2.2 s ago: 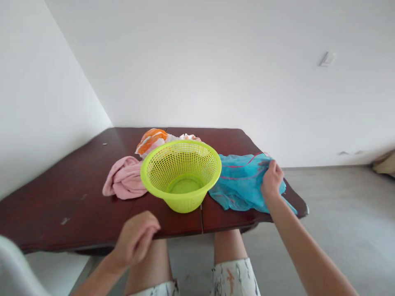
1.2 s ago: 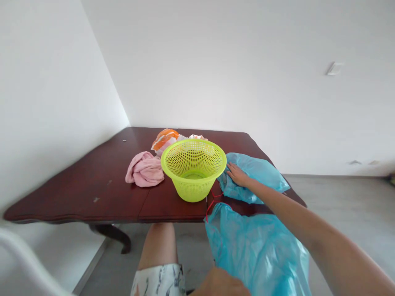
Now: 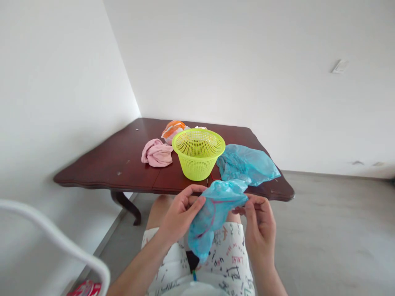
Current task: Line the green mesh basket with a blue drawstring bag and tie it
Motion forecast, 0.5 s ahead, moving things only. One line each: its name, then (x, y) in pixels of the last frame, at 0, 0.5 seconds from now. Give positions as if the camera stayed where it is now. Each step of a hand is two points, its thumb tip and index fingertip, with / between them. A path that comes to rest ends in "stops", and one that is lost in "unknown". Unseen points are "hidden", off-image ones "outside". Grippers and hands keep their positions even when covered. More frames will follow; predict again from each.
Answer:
blue drawstring bag: (213, 212) (197, 239)
left hand: (207, 197)/(208, 194) (198, 189)/(204, 194)
right hand: (249, 199)/(245, 203) (198, 211)/(214, 185)

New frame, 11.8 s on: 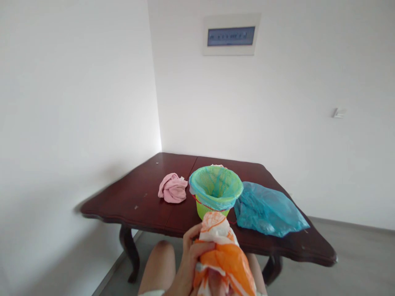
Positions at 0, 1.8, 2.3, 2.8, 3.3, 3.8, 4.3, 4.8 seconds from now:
blue drawstring bag: (215, 186) (215, 186) (215, 186) (215, 186) (218, 186) (219, 182) (222, 185) (216, 177)
orange and white plastic bag: (221, 257) (218, 260) (218, 166) hidden hidden hidden hidden hidden
left hand: (209, 267)/(207, 241) (224, 251)/(225, 234) (221, 172)/(216, 158) (197, 200)/(196, 198) (206, 202)/(210, 199) (218, 198)/(220, 199) (211, 180)/(208, 188) (206, 152)/(203, 158)

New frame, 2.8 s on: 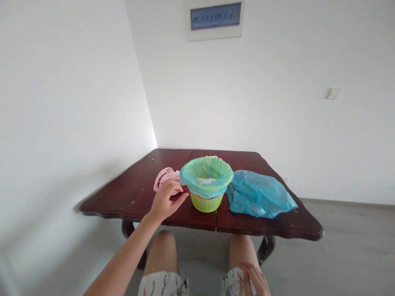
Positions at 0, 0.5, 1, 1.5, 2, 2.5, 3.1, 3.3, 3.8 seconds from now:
blue drawstring bag: (207, 177) (206, 176) (205, 172) (211, 174) (207, 167) (208, 167) (202, 187) (200, 187) (203, 189)
left hand: (187, 190)/(185, 188) (196, 192)/(200, 189) (206, 187)/(208, 187) (198, 170)/(197, 178) (195, 144)/(193, 150) (184, 146)/(188, 151) (172, 200)/(171, 192) (167, 195)/(162, 194) (163, 171)/(165, 176)
right hand: (246, 268)/(239, 261) (221, 198)/(219, 197) (214, 193)/(215, 194) (241, 180)/(240, 181) (226, 157)/(229, 159) (235, 147)/(235, 156) (231, 198)/(237, 200) (230, 194)/(232, 198) (228, 189)/(236, 200)

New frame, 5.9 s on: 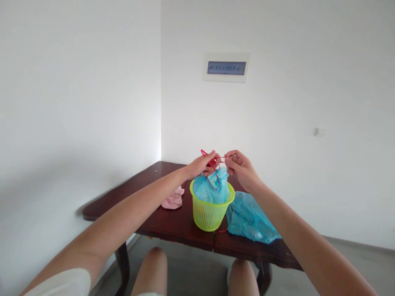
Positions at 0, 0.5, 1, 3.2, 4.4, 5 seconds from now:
blue drawstring bag: (212, 186) (210, 187) (213, 188) (227, 176) (229, 179) (229, 179)
blue drawstring bag: (251, 219) (251, 219) (251, 219) (251, 219) (251, 219) (233, 206)
left hand: (218, 149)/(217, 166) (219, 157)/(221, 167) (221, 171)/(232, 179) (187, 204)/(188, 209) (188, 204)/(187, 208) (182, 221)/(183, 228)
right hand: (225, 157)/(227, 157) (222, 183)/(218, 182) (219, 160)/(217, 166) (232, 178)/(227, 170) (235, 194)/(239, 184) (256, 245)/(258, 250)

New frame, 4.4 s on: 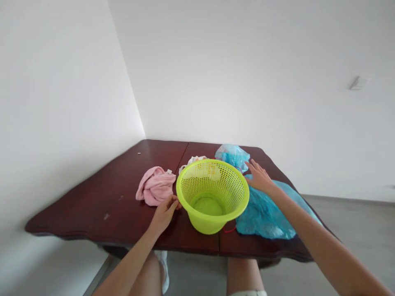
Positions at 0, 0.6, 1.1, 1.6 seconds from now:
blue drawstring bag: (272, 214) (270, 256) outside outside
left hand: (180, 201)/(179, 204) (170, 233)/(174, 238) (216, 291)/(221, 274) (202, 291)/(207, 283)
right hand: (242, 177)/(245, 162) (280, 257)/(278, 254) unknown

